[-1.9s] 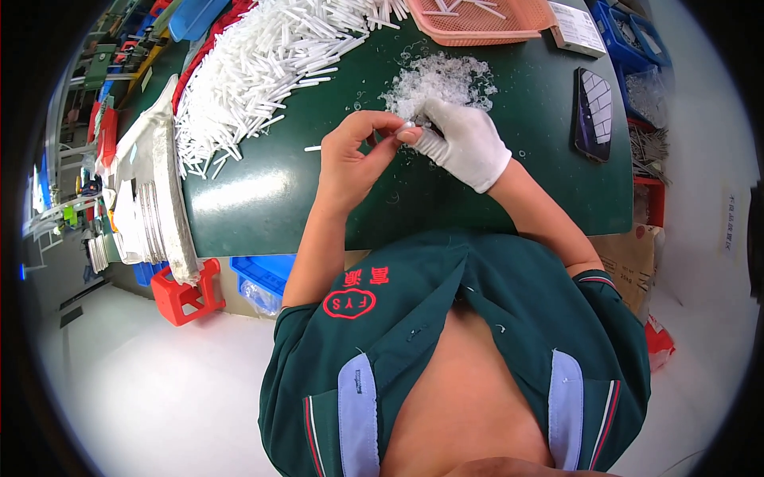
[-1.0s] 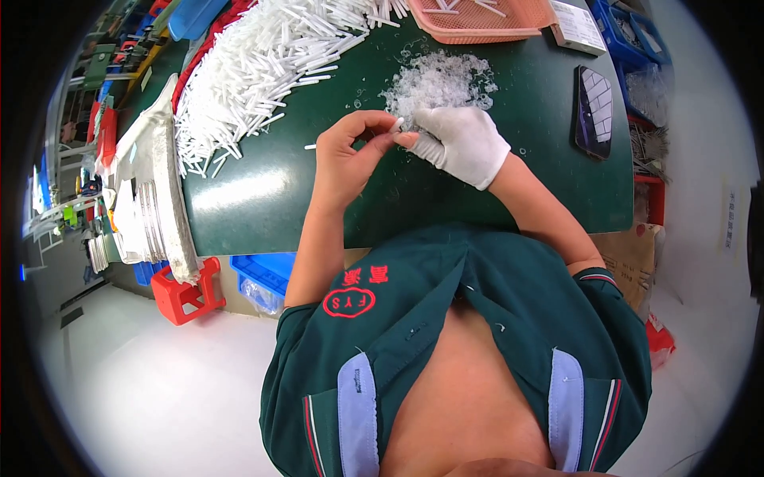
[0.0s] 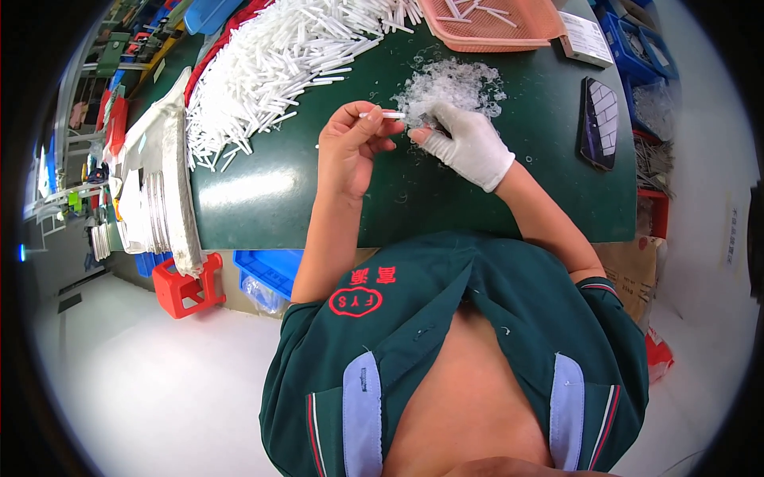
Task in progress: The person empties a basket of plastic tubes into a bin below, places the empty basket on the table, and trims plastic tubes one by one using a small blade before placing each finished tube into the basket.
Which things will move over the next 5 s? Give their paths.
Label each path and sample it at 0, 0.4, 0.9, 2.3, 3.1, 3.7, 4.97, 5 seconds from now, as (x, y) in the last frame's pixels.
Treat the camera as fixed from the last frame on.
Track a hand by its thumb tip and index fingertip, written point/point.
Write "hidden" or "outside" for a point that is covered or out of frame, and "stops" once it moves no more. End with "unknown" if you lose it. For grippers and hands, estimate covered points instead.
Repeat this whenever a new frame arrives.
small red-handled blade: (431, 120) (444, 116) (474, 132) (426, 120) (431, 119) hidden hidden hidden
white plastic tube: (382, 114) (400, 123) (417, 95) hidden hidden hidden hidden hidden
white plastic tube: (325, 145) (325, 145) (325, 145) (412, 123) (404, 124) (409, 130) (361, 135) (358, 134)
left hand: (376, 112)/(375, 108) (393, 115)/(392, 116) (324, 147)/(324, 125) (405, 138)/(406, 124) (410, 143)/(408, 118) (413, 147)/(414, 124) (366, 147)/(360, 138) (365, 147)/(358, 138)
right hand: (415, 137)/(430, 123) (422, 127)/(427, 120) (441, 101)/(443, 103) (411, 128)/(425, 121) (410, 129)/(429, 113) (412, 123)/(431, 122) (523, 43)/(502, 50) (531, 41)/(508, 45)

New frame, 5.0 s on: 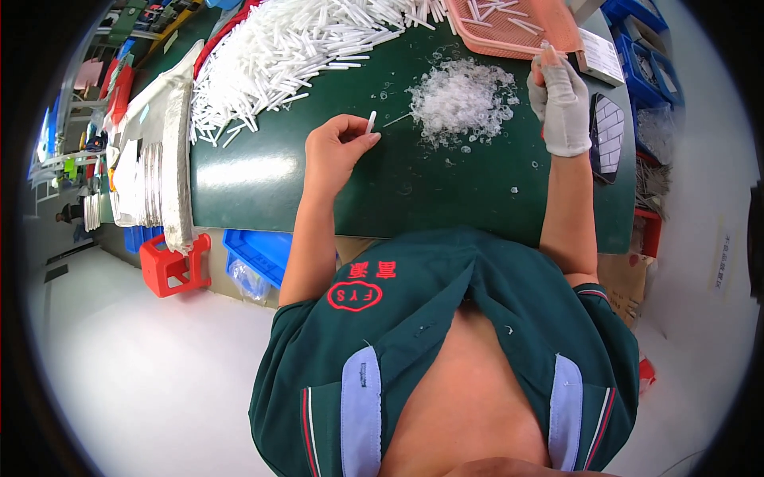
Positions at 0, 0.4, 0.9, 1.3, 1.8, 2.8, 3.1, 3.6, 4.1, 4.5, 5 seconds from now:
small red-handled blade: hidden (474, 98) (460, 106) (442, 127) (438, 134) (438, 116) (450, 108) (447, 110) (446, 111) (453, 109) (461, 107)
white plastic tube: (371, 122) (373, 113) (373, 105) (459, 4) hidden hidden hidden hidden hidden hidden hidden
white plastic tube: hidden hidden hidden hidden hidden (389, 97) (415, 105) (425, 112) (426, 113) (424, 111) (423, 119)
left hand: (373, 137)/(368, 127) (378, 122)/(376, 100) (371, 104)/(369, 85) (460, 10)/outside (331, 68)/(336, 60) (387, 97)/(389, 78) (397, 107)/(395, 104) (409, 115)/(407, 111) (410, 118)/(408, 113) (405, 118)/(406, 113) (412, 121)/(409, 117)
right hand: (551, 51)/(528, 53) (464, 110)/(480, 100) (447, 114)/(462, 106) (435, 136)/(446, 128) (430, 140)/(443, 132) (428, 126)/(440, 119) (427, 120)/(446, 117) (430, 116)/(443, 114) (431, 117)/(441, 113) (425, 122)/(435, 123) (435, 119)/(441, 115)

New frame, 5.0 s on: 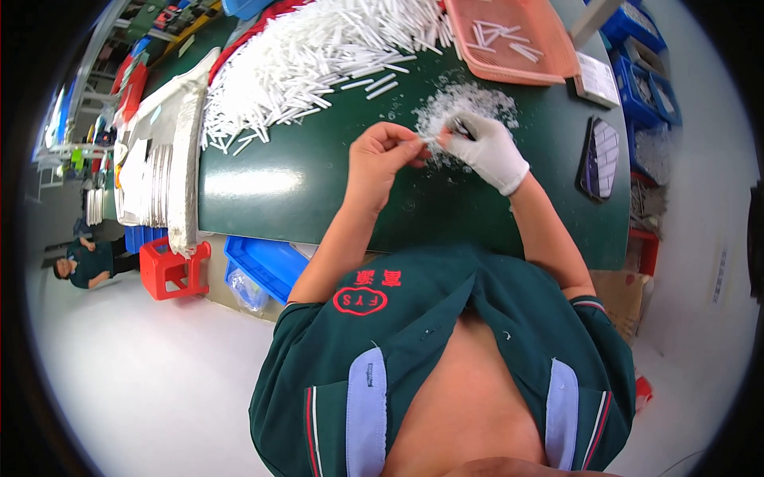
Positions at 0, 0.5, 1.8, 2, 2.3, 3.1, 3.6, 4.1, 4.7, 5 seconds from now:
small red-handled blade: (462, 129) hidden (445, 135) (439, 137) (439, 136) (437, 139) (457, 128) (476, 154) (480, 141) (463, 127)
white plastic tube: (380, 82) hidden (394, 120) (396, 125) (415, 135) (423, 139) (422, 131) (423, 131) (423, 70) (409, 24)
left hand: (416, 141)/(413, 137) (388, 98)/(390, 95) (399, 125)/(394, 110) (395, 128)/(391, 118) (405, 136)/(401, 129) (408, 141)/(408, 136) (403, 132)/(404, 129) (362, 117)/(401, 124) (405, 75)/(401, 70) (424, 23)/(417, 11)
right hand: (437, 140)/(444, 136) (519, 57)/(527, 57) (428, 144)/(442, 137) (422, 148)/(438, 142) (423, 144)/(434, 139) (423, 145)/(437, 145) (435, 138)/(441, 132) (443, 128)/(444, 125) (449, 120)/(453, 124) (438, 132)/(447, 131)

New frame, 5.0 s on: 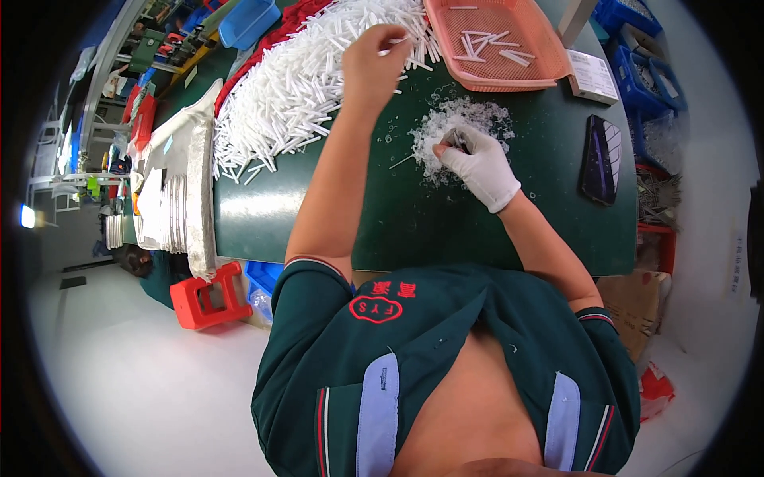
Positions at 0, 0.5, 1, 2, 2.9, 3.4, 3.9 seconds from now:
small red-handled blade: (460, 143) (445, 155) (440, 152) (435, 156) (441, 156) (434, 171) hidden
white plastic tube: (381, 108) (384, 108) (422, 153) (425, 158) (392, 148) (434, 74) hidden
left hand: (409, 42)/(402, 31) (372, 111)/(377, 104) (425, 164)/(425, 150) (422, 170)/(427, 159) (392, 150)/(394, 128) (439, 84)/(430, 63) (349, 112)/(352, 103)
right hand: (435, 151)/(444, 148) (428, 163)/(437, 157) (420, 164)/(441, 153) (424, 163)/(443, 162) (427, 162)/(440, 155) (423, 178)/(440, 174) (421, 182)/(437, 178)

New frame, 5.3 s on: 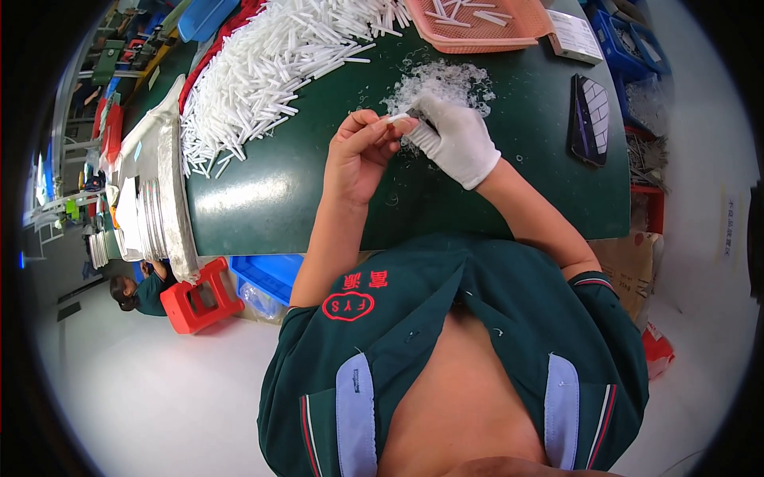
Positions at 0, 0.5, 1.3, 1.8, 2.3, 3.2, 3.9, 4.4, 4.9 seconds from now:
small red-handled blade: (418, 114) (413, 131) (407, 155) (405, 154) (403, 150) (430, 117) (419, 123) (417, 118) (457, 141)
white plastic tube: (396, 118) (391, 114) (424, 17) hidden hidden hidden hidden hidden hidden
white plastic tube: hidden hidden hidden hidden (354, 101) hidden (359, 116) stops
white plastic tube: hidden hidden hidden hidden hidden (296, 136) (320, 101) (393, 123) (395, 113)
left hand: (378, 123)/(373, 119) (372, 123)/(367, 118) (422, 21)/(414, 14) (354, 67)/(363, 55) (351, 103)/(354, 84) (296, 142)/(298, 141) (308, 111)/(321, 116) (373, 126)/(378, 128) (331, 126)/(336, 121)
right hand: (401, 123)/(417, 121) (397, 127)/(412, 127) (394, 165)/(414, 161) (395, 164)/(414, 158) (391, 160)/(409, 154) (406, 128)/(421, 120) (400, 134)/(421, 128) (397, 132)/(415, 123) (420, 104)/(421, 112)

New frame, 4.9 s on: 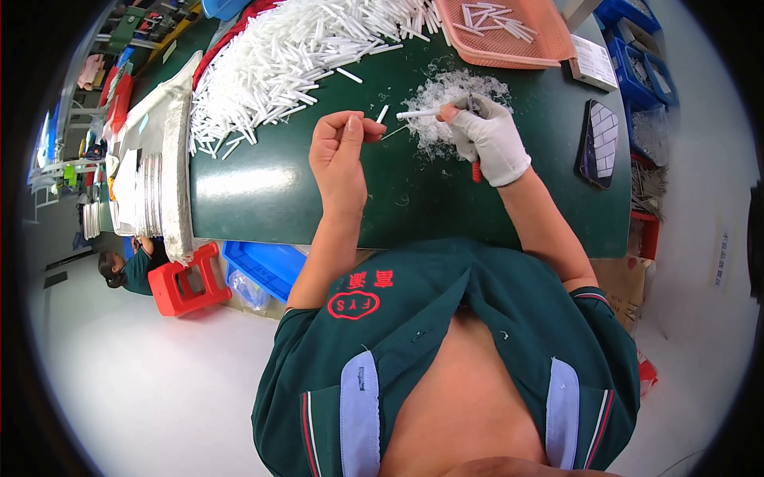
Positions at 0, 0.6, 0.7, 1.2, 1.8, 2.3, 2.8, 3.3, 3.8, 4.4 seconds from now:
small red-handled blade: (475, 149) (495, 100) (487, 129) (434, 114) (432, 118) (435, 131) (439, 129) (462, 152) (436, 114) (430, 121)
white plastic tube: (382, 114) (382, 114) (382, 114) (422, 115) (425, 111) (424, 115) (424, 118) (423, 121) (390, 114) (411, 119)
white plastic tube: (418, 114) (492, 18) hidden hidden hidden hidden hidden hidden hidden hidden
left hand: (353, 118)/(358, 114) (375, 120)/(378, 105) (372, 120)/(377, 104) (408, 130)/(408, 116) (412, 125)/(410, 114) (417, 139)/(418, 127) (408, 141)/(413, 129) (406, 139)/(408, 128) (389, 123)/(378, 96) (388, 123)/(381, 116)
right hand: (443, 108)/(443, 116) (493, 33)/(482, 41) (465, 59)/(456, 63) (415, 125)/(431, 113) (414, 121)/(429, 116) (420, 133)/(437, 134) (419, 134)/(427, 135) (431, 126)/(431, 133) (429, 121)/(433, 114) (414, 131)/(424, 123)

